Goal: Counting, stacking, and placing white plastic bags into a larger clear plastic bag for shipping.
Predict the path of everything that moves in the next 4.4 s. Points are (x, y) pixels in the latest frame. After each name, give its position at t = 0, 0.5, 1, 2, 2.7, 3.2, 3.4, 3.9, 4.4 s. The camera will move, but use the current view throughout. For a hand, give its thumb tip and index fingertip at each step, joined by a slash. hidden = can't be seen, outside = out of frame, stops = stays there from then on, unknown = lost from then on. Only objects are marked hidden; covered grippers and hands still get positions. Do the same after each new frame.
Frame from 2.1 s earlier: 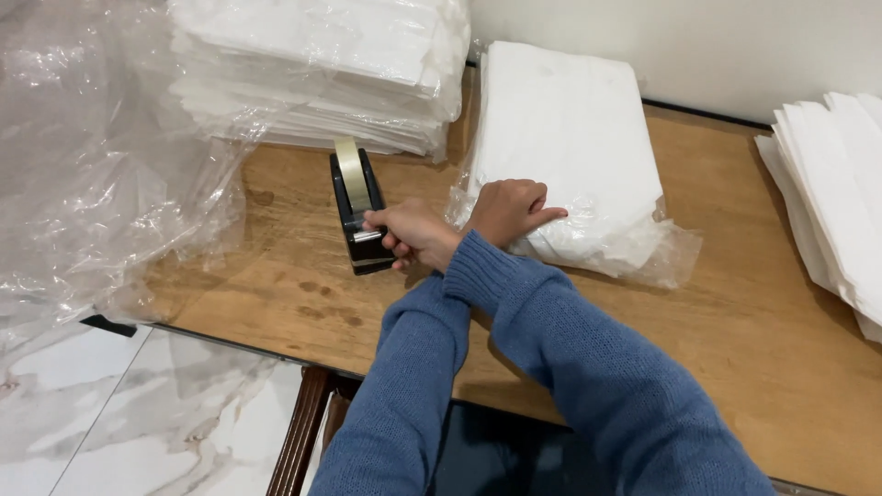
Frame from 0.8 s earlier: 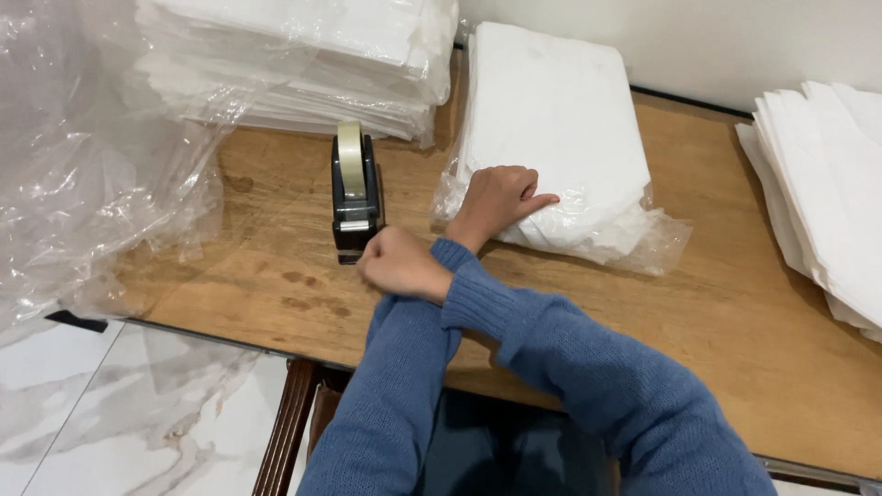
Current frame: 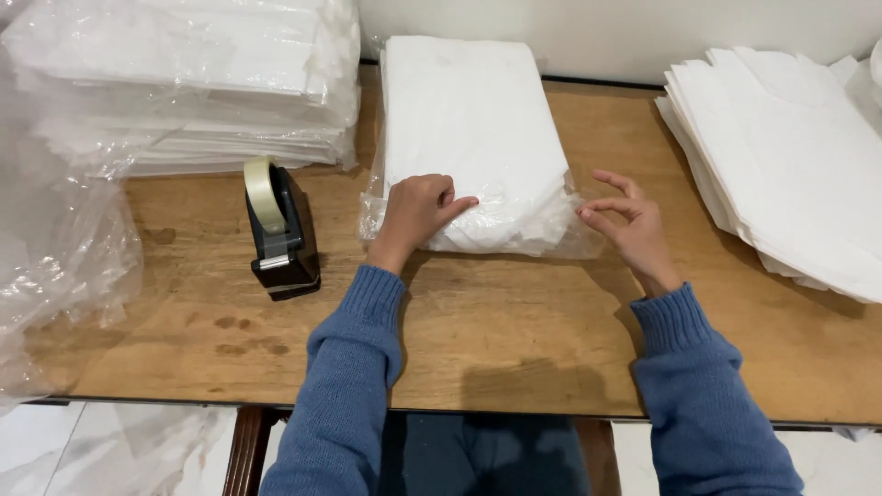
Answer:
piece of clear tape: (583, 201) (571, 207) (570, 193) (554, 178) hidden hidden hidden hidden hidden
right hand: (581, 217)/(580, 209) (564, 215)/(572, 197) (567, 203)/(568, 198) (543, 178)/(556, 147) (535, 162)/(544, 152) (378, 212)/(373, 202) (274, 269)/(286, 255) (268, 246)/(270, 246) (267, 298)/(266, 296)

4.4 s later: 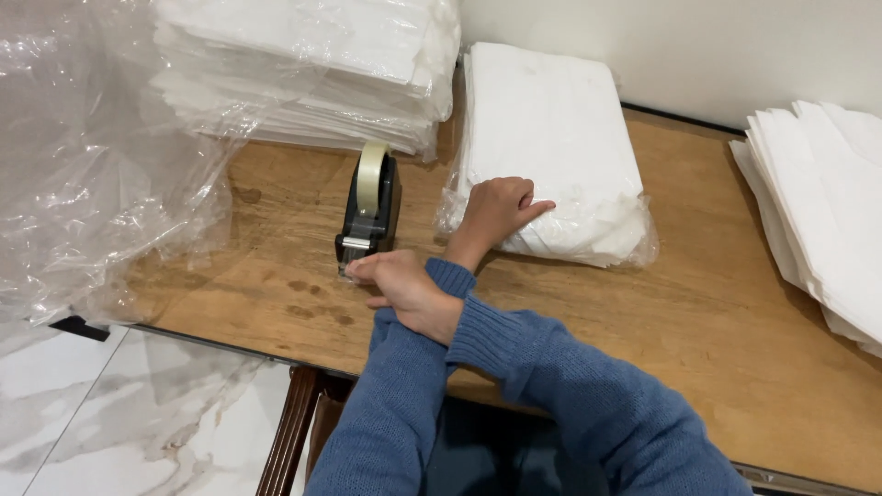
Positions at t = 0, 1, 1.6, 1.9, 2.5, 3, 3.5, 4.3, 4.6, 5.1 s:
piece of clear tape: (350, 265) (365, 252) (594, 196) (580, 191) (576, 192) (569, 195) (567, 187) hidden hidden hidden
left hand: (550, 205)/(518, 213) (552, 205)/(520, 215) (557, 203)/(525, 208) (557, 203)/(526, 207) (552, 201)/(520, 211) (551, 200)/(521, 211) (549, 202)/(520, 211) (371, 259)/(350, 205) stops
right hand: (351, 270)/(348, 268) (374, 271)/(370, 278) (602, 192)/(598, 189) (586, 186)/(581, 185) (580, 193)/(580, 188) (570, 197)/(595, 171) (596, 193)/(597, 169) (381, 221)/(379, 221) (369, 214)/(368, 213) (370, 259)/(368, 258)

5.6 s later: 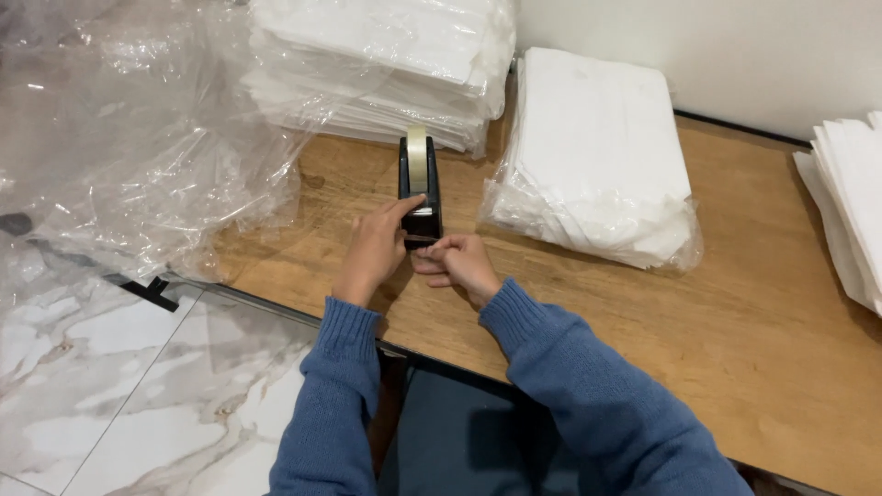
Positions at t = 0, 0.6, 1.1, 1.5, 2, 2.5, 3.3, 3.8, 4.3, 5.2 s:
plastic-wrapped pack of white bags: (597, 156) (598, 153) (615, 158) (623, 158) (624, 156) (616, 158) (613, 163) (614, 163) (615, 166) (617, 170)
piece of clear tape: (419, 245) (727, 167) (738, 169) (625, 207) (594, 209) (571, 216) (563, 230) (567, 233) (567, 229) hidden
left hand: (403, 238)/(426, 199) (543, 202)/(502, 177) (562, 220)/(546, 218) (547, 218)/(533, 198) (567, 232)/(552, 222) (549, 217)/(524, 198) (556, 223)/(543, 228) (557, 227)/(545, 234) (557, 225)/(548, 231) (535, 209)/(513, 191)
right hand: (429, 254)/(426, 255) (666, 199)/(720, 171) (667, 211)/(715, 177) (583, 236)/(633, 206) (574, 235)/(614, 180) (575, 217)/(573, 214) (572, 231)/(578, 235) (576, 234)/(600, 235) (604, 239)/(615, 207) (760, 202)/(779, 189)

